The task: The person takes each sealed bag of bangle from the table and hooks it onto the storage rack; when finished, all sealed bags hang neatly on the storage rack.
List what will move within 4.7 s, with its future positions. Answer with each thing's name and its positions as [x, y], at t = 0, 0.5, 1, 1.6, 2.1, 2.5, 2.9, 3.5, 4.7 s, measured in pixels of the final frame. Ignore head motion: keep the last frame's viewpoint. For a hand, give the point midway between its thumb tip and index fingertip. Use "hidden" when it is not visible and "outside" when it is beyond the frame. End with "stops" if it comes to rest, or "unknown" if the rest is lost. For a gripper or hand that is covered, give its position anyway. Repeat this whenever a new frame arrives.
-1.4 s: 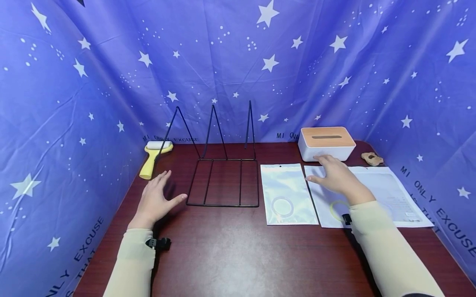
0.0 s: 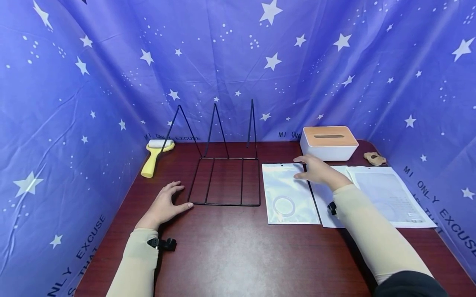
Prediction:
sealed bag with pale lavender bangle: [290, 193] [290, 193] [290, 194] [287, 195] [288, 194] [289, 192] [289, 192] [289, 189] [289, 181]
right hand: [298, 168] [294, 167] [297, 168] [298, 170] [301, 167] [304, 164] [304, 162] [309, 158] [318, 160]

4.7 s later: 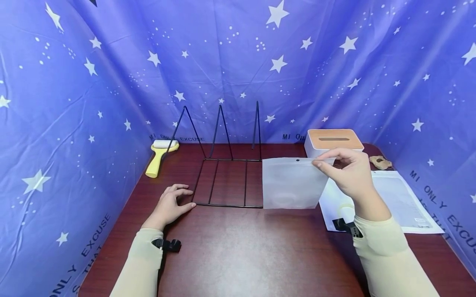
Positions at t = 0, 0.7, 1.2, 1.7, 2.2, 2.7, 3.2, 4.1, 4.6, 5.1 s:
sealed bag with pale lavender bangle: [294, 183] [280, 184] [265, 185] [256, 183] [247, 185] [238, 183] [232, 184] [226, 185] [219, 184] [212, 181]
right hand: [323, 162] [308, 163] [291, 163] [280, 163] [269, 163] [260, 162] [253, 163] [246, 164] [238, 163] [233, 162]

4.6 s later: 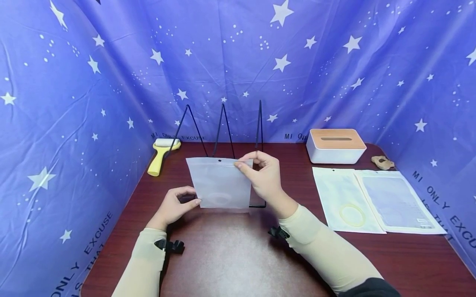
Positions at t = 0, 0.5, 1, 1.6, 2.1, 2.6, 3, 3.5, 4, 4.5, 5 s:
sealed bag with pale lavender bangle: [222, 183] [215, 180] [210, 180] [197, 180] [190, 179] [182, 180] [180, 179] [175, 178] [171, 177] [170, 176] [173, 173]
left hand: [202, 199] [194, 194] [187, 192] [178, 193] [171, 193] [164, 191] [162, 190] [159, 188] [154, 189] [155, 189] [160, 186]
right hand: [241, 162] [237, 161] [229, 167] [218, 167] [213, 168] [209, 171] [207, 169] [201, 167] [195, 165] [195, 163] [197, 159]

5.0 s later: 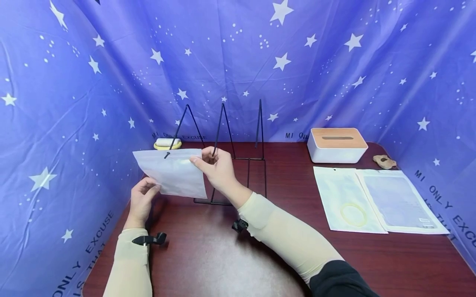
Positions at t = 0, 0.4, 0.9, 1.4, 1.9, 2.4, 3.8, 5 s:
sealed bag with pale lavender bangle: [173, 173] [176, 169] [180, 161] [183, 153] [185, 147] [187, 142] stops
left hand: [160, 186] [162, 180] [166, 173] [167, 166] [169, 160] [172, 155] [174, 153] [185, 175]
right hand: [197, 159] [197, 155] [201, 147] [203, 139] [204, 132] [206, 125] [211, 127] [248, 154]

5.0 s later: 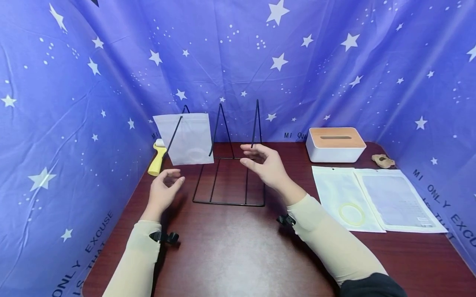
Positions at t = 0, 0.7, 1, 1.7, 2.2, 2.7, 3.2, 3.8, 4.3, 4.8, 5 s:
sealed bag with yellow bangle: [345, 197] [345, 197] [345, 197] [345, 197] [345, 197] [345, 197] [345, 197] [345, 197] [343, 198] [331, 201] [327, 201]
left hand: [184, 175] [196, 190] [198, 193] stops
right hand: [246, 154] [278, 152] [291, 147] [314, 139] [325, 139] [338, 138] [348, 151] [340, 172] [332, 190] [323, 198] [322, 196]

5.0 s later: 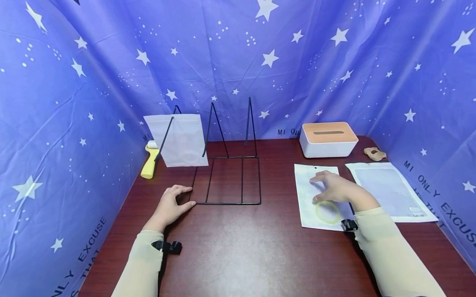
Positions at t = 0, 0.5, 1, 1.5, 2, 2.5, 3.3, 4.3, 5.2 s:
sealed bag with yellow bangle: [322, 196] [322, 197] [321, 196] [321, 202] [321, 203] [321, 201] [317, 197] [306, 180] [304, 177]
right hand: [316, 191] [326, 172] [329, 171] [331, 173] [332, 176] [332, 172] [333, 164] [335, 162] [339, 155]

